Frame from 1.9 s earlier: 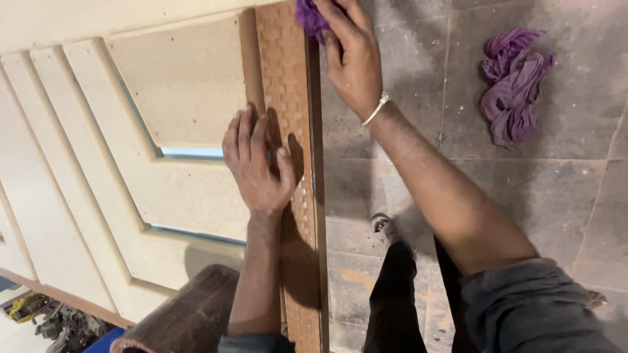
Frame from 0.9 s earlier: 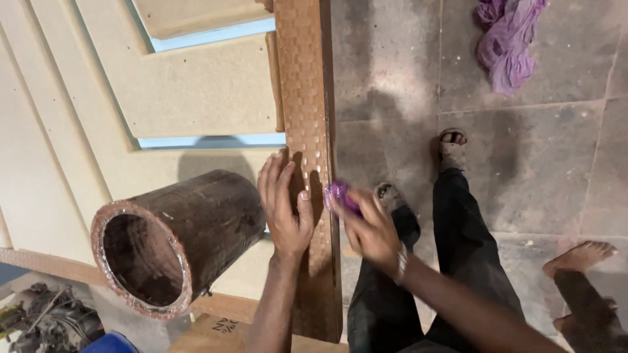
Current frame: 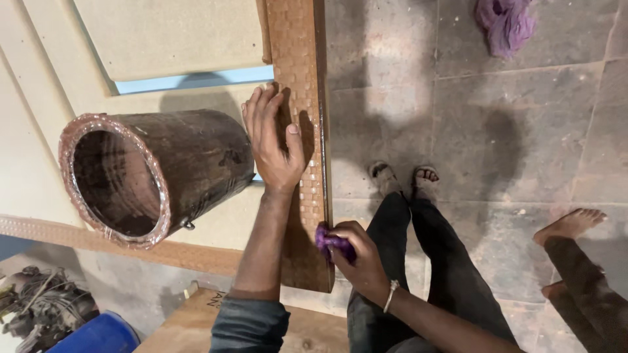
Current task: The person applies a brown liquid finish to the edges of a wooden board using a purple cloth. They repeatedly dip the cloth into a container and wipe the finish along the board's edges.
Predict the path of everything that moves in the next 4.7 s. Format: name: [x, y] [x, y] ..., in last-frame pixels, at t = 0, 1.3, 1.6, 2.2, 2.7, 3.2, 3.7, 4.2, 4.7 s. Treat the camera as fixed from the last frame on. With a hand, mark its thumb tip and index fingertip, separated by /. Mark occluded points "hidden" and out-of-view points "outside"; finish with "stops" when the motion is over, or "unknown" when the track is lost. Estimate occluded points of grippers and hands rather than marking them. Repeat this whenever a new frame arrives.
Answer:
wadded dark purple cloth: [332, 243] [334, 297] [334, 250] [342, 207] [333, 220] [343, 267] [325, 59] [341, 139] [333, 60]
left hand: [290, 122]/[279, 95] [300, 222]/[293, 197] [301, 222]/[296, 198] [306, 224]/[301, 201] [307, 221]/[303, 197] [312, 218]/[305, 191] [312, 215]/[303, 187] [313, 196]/[302, 163] [293, 74]/[275, 41]
right hand: [331, 234]/[334, 221] [329, 292]/[329, 282] [329, 256]/[333, 247] [341, 222]/[346, 199] [342, 226]/[333, 211] [343, 267]/[335, 251] [340, 88]/[327, 61] [349, 160]/[339, 127] [340, 81]/[330, 45]

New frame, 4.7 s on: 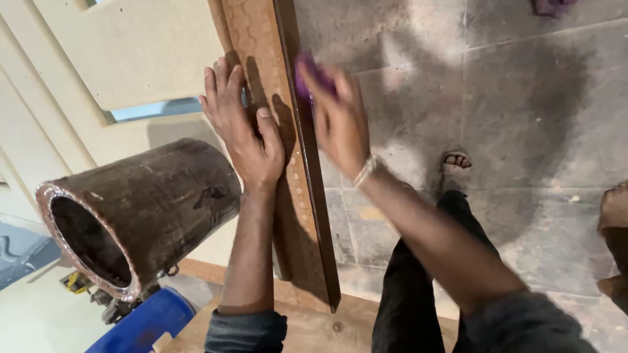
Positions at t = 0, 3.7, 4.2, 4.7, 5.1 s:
wadded dark purple cloth: [310, 78] hidden [299, 140] [299, 321] [254, 321]
left hand: [260, 105]/[237, 70] [249, 108]/[219, 67] [230, 125]/[208, 78] [225, 305]/[220, 283] [244, 274]/[223, 255]
right hand: [323, 98]/[302, 64] outside [292, 185]/[277, 165] [327, 336]/[297, 316] [256, 336]/[249, 295]

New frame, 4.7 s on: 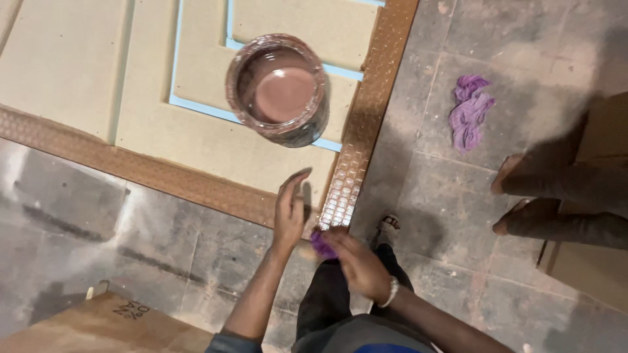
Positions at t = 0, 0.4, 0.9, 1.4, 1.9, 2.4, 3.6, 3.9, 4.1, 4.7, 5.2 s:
wadded dark purple cloth: [325, 244] [352, 187] [334, 140] [315, 89] [359, 114] [359, 151] [389, 61] [361, 144] [368, 109] [389, 61] [396, 35]
left hand: [297, 194]/[306, 173] [297, 191]/[291, 169] [311, 191]/[297, 172] [318, 195]/[303, 172] [294, 181]/[291, 165] [304, 191]/[299, 169] [301, 190]/[299, 168] [334, 164]/[330, 144] [357, 146]/[353, 123] [360, 145]/[354, 120] [360, 138]/[352, 116]
right hand: [344, 261]/[327, 237] [370, 183]/[356, 169] [288, 84]/[294, 85] [325, 78]/[309, 74] [375, 107]/[362, 101] [362, 172]/[349, 158] [390, 79]/[376, 75] [374, 156]/[357, 143] [382, 121]/[369, 112] [389, 85]/[375, 77] [403, 59]/[382, 49]

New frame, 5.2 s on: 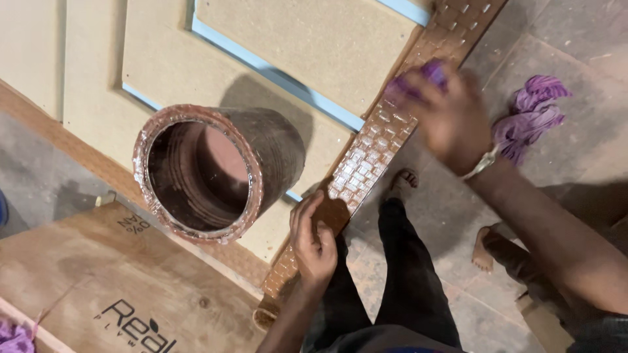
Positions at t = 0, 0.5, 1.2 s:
wadded dark purple cloth: [420, 81] [381, 168] outside
left hand: [321, 225]/[318, 196] [325, 226]/[322, 196] [365, 161]/[371, 127]
right hand: [420, 119]/[392, 98] [388, 199]/[373, 179] [490, 2]/outside

